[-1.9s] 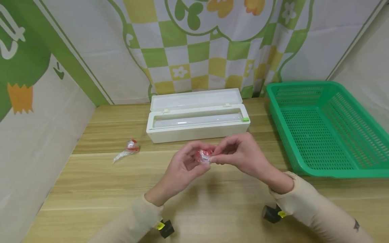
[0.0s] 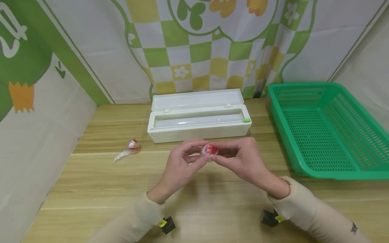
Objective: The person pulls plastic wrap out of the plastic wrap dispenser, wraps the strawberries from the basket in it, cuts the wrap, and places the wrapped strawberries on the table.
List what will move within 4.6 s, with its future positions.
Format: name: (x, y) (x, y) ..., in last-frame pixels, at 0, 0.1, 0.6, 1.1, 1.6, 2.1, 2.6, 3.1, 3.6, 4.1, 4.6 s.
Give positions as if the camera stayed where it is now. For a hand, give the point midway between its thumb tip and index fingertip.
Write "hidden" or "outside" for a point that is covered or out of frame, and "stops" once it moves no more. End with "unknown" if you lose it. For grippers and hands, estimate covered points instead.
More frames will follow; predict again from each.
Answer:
plastic-wrapped red strawberry: (209, 151) (209, 151) (209, 151) (209, 149) (209, 151) (207, 152) (209, 154) (208, 155) (204, 157) (200, 160) (190, 157)
left hand: (205, 150) (204, 150) (204, 149) (203, 148) (203, 150) (204, 151) (203, 150) (202, 150) (194, 147) (193, 154) (183, 155)
right hand: (204, 150) (204, 151) (204, 150) (201, 151) (201, 151) (203, 153) (204, 154) (202, 154) (201, 156) (196, 158) (195, 154)

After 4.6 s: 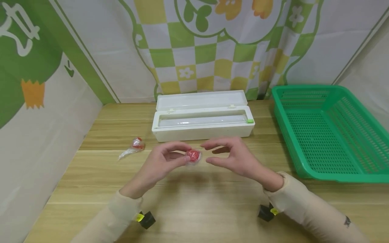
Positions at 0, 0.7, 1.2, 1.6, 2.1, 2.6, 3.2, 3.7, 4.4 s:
plastic-wrapped red strawberry: (193, 156) (191, 156) (194, 152) (193, 154) (194, 151) (194, 154) (195, 154) (194, 157) (161, 155)
left hand: (186, 153) (185, 155) (187, 151) (189, 154) (188, 151) (191, 153) (190, 153) (188, 156) (156, 153)
right hand: (198, 153) (190, 151) (192, 154) (190, 158) (188, 149) (189, 153) (190, 155) (189, 158) (204, 137)

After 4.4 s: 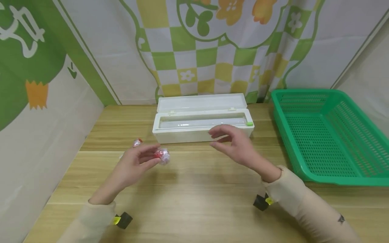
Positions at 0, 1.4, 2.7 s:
plastic-wrapped red strawberry: (162, 156) (131, 163) hidden
left hand: (157, 154) (126, 160) unknown
right hand: (204, 139) (222, 129) unknown

